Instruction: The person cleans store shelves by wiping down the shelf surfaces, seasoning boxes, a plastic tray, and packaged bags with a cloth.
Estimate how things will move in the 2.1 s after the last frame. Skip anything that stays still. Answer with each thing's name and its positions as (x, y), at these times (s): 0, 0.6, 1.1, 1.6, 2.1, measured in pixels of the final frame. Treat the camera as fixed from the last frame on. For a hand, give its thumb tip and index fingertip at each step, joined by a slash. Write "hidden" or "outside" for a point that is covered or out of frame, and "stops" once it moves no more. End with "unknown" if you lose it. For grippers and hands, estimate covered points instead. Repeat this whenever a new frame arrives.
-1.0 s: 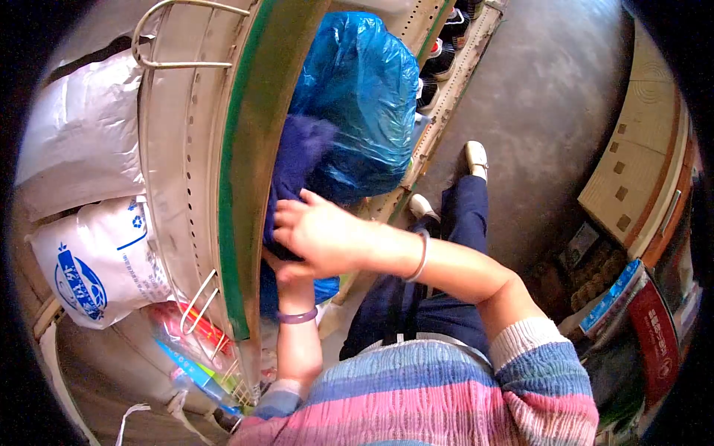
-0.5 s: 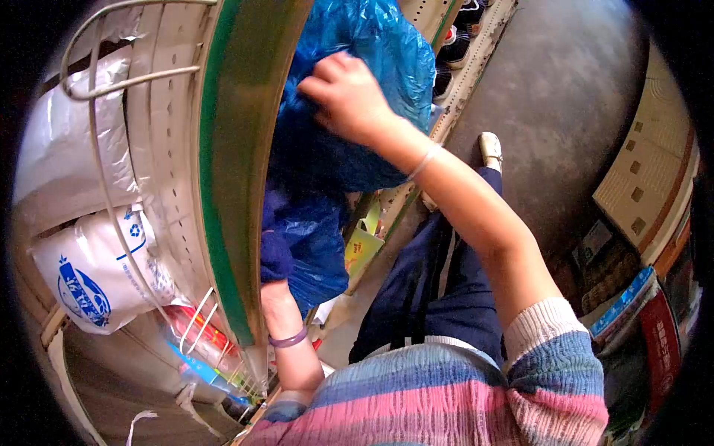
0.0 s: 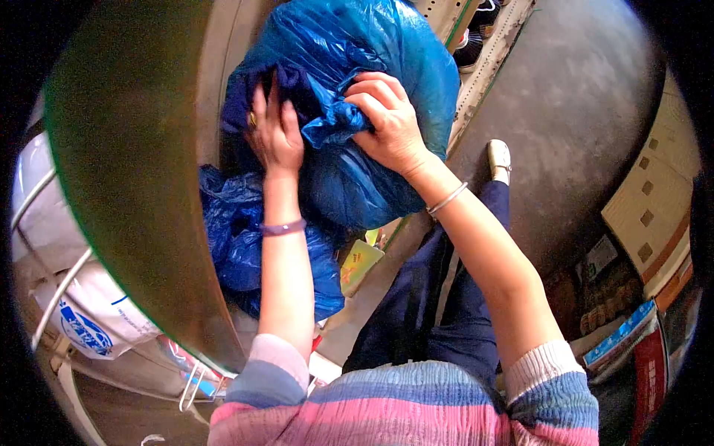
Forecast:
dark navy cloth: (266, 96) (275, 60) (275, 78) (249, 154) (309, 178)
left hand: (287, 104)/(274, 79) (269, 44)/(262, 41) (271, 68)/(255, 64) (222, 148)/(211, 135) (338, 170)/(311, 148)

